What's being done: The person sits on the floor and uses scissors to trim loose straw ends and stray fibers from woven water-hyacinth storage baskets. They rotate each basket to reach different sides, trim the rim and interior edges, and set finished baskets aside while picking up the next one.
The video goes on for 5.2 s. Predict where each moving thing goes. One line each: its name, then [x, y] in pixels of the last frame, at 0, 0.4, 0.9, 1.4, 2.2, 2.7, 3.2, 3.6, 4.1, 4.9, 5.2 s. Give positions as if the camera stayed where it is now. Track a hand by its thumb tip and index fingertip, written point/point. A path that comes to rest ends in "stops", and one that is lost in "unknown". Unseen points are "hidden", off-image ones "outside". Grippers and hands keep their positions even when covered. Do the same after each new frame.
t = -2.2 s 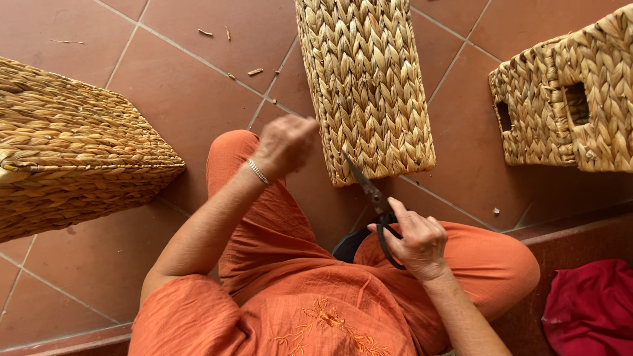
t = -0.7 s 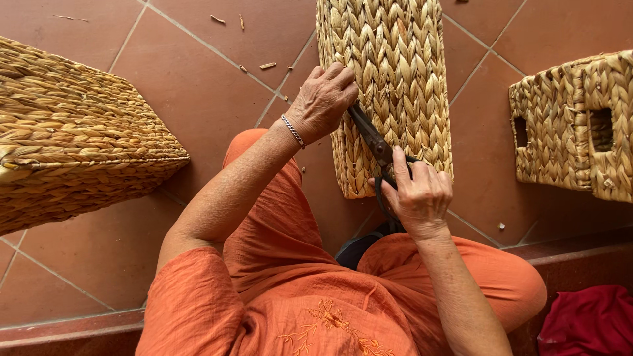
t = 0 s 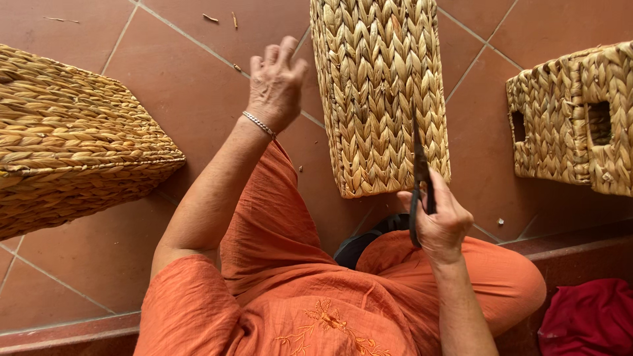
black-handled metal scissors: [420, 166] [442, 189] [430, 187] [404, 147] [402, 138] [466, 192] [449, 176] [518, 164] [509, 153] [458, 194] [449, 177]
woven water-hyacinth basket: [380, 91] [380, 91] [380, 91] [380, 91] [380, 91] [380, 91] [374, 85] [373, 100] [372, 110] stops
left hand: [291, 76]/[304, 65] [353, 115]/[362, 96] [368, 82]/[368, 79] [357, 69]/[365, 68] [319, 52]/[319, 53] outside outside [274, 69]/[247, 37] [339, 102]/[340, 97] [412, 126]/[417, 114] [415, 117]/[429, 114]
right hand: [398, 191]/[426, 166] [417, 207]/[448, 192] [406, 206]/[440, 189] [387, 174]/[424, 146] [392, 158]/[420, 132] [446, 197]/[458, 189] [426, 187]/[446, 176] [490, 175]/[510, 164] [485, 180]/[512, 162] [444, 217]/[479, 193] [436, 200]/[468, 175]

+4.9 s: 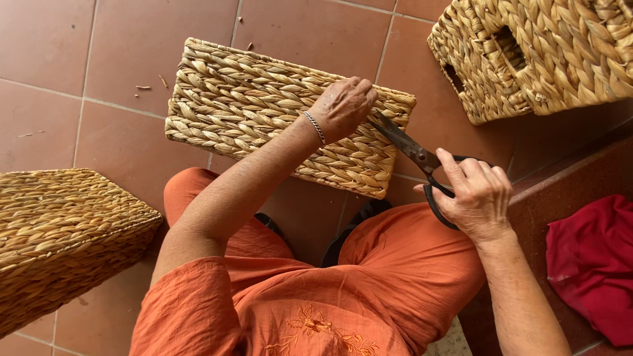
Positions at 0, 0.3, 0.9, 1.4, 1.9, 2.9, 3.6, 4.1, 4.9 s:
black-handled metal scissors: [423, 159] [408, 146] [407, 142] [402, 144] [398, 137] [462, 127] [470, 120] [453, 127] [373, 165]
woven water-hyacinth basket: [289, 117] [289, 117] [289, 117] [289, 117] [289, 117] [323, 106] [340, 113] [347, 106] [349, 108]
left hand: [362, 111]/[363, 98] [359, 102]/[370, 94] [366, 104]/[362, 99] [355, 100]/[353, 101] [339, 73]/[331, 77] [218, 108]/[225, 102] [221, 121]/[238, 119] [251, 111]/[258, 117] [251, 121]/[246, 120]
right hand: [419, 186]/[442, 151] [405, 173]/[425, 138] [404, 167]/[424, 131] [403, 170]/[416, 132] [398, 166]/[415, 129] [449, 143]/[465, 118] [446, 145]/[478, 118] [435, 143]/[460, 115] [384, 178]/[371, 167]

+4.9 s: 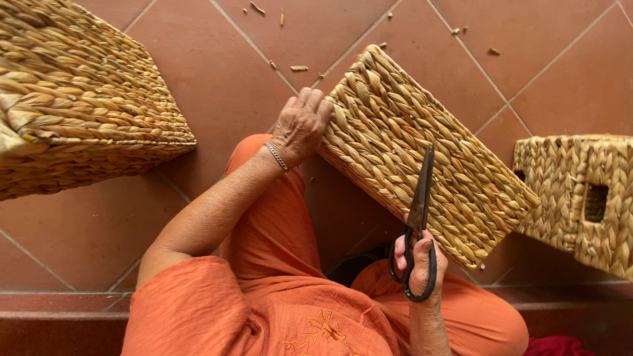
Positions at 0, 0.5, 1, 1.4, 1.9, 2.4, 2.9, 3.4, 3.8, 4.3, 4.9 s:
black-handled metal scissors: [417, 220] [521, 270] [504, 237] [492, 241] [471, 254] [473, 248] [483, 259] [495, 267] [491, 266] [482, 256] [485, 241]
woven water-hyacinth basket: [423, 158] [410, 150] [398, 152] [415, 129] [391, 150] [390, 156] [398, 161] [405, 168] [402, 170] [398, 169] [401, 152]
left hand: [330, 109]/[325, 105] [302, 77]/[296, 61] [324, 89]/[322, 75] [305, 116]/[312, 95] [289, 111]/[293, 122] [287, 111]/[285, 124] [279, 117]/[281, 127] [274, 113]/[277, 122] [281, 150]/[278, 135] [285, 153]/[282, 137] [298, 126]/[295, 116]
right hand: [428, 240]/[408, 217] [516, 285]/[506, 264] [511, 257]/[495, 233] [504, 250]/[477, 226] [480, 251]/[467, 247] [479, 254]/[463, 246] [483, 263]/[474, 252] [491, 279]/[483, 261] [486, 277]/[483, 261] [487, 265]/[474, 253] [487, 249]/[477, 237]

